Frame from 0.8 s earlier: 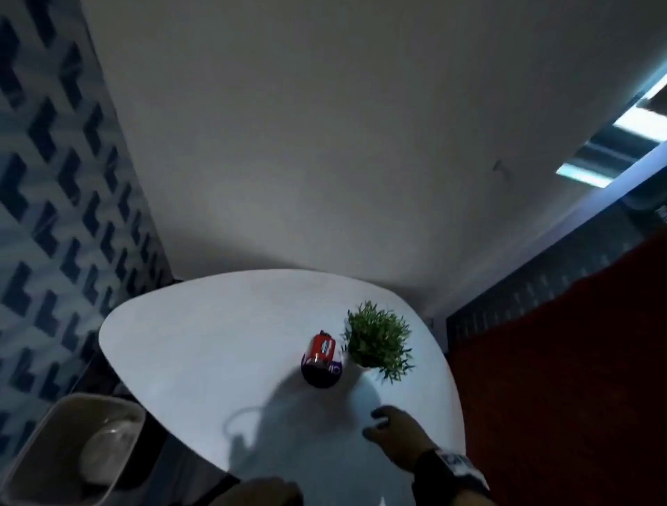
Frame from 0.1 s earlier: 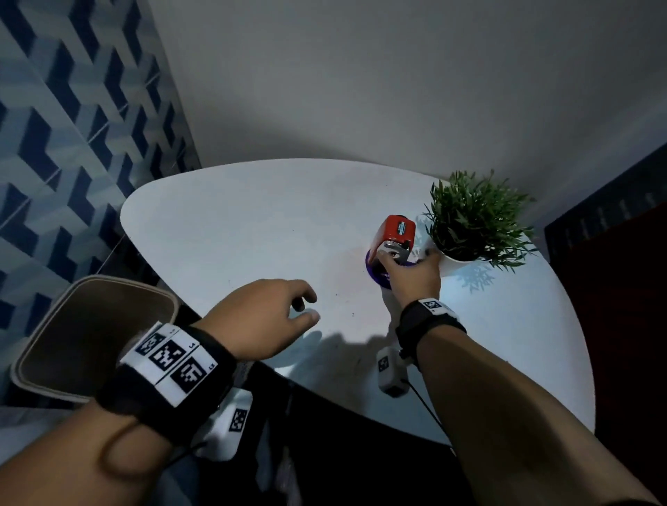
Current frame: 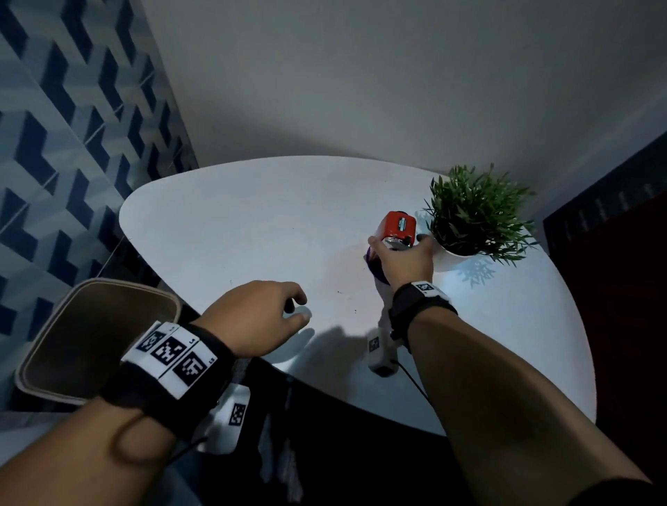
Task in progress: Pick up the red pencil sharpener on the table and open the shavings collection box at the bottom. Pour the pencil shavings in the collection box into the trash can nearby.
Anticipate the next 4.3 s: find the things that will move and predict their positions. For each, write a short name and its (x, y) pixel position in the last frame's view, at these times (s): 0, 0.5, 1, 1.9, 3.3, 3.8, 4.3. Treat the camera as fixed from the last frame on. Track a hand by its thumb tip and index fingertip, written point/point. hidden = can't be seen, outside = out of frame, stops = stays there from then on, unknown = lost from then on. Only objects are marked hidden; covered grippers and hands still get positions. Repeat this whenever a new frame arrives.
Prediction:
red pencil sharpener: (396, 233) (372, 247) (365, 281) (387, 275) (338, 240) (378, 280) (429, 298)
clear plastic shavings box: hidden hidden hidden (423, 348) (375, 369) (387, 390) (387, 390)
left hand: (311, 310)/(307, 299) (304, 283)/(305, 270) (356, 315)/(345, 262) (373, 290)/(363, 280) (323, 259)/(309, 246) (357, 300)/(344, 276) (352, 318)/(350, 311)
right hand: (374, 239)/(415, 240) (376, 253)/(393, 242) (378, 299)/(391, 260) (387, 342)/(404, 315) (363, 382)/(389, 331) (391, 312)/(424, 247) (421, 316)/(455, 280)

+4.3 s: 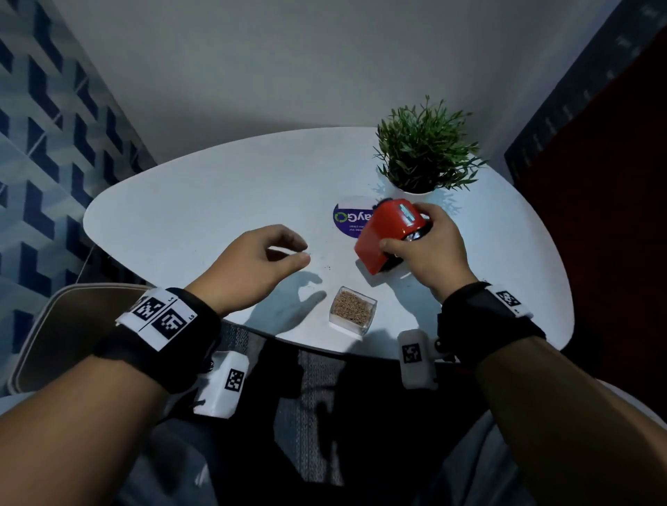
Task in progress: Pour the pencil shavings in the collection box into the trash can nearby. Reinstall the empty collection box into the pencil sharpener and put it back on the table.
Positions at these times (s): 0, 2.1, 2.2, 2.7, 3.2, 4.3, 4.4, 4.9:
red pencil sharpener: (390, 234) (381, 272) (381, 272) (381, 272) (381, 272) (390, 273) (387, 274) (341, 249)
clear plastic shavings box: (352, 311) hidden hidden hidden hidden (479, 299) (476, 299) (434, 258)

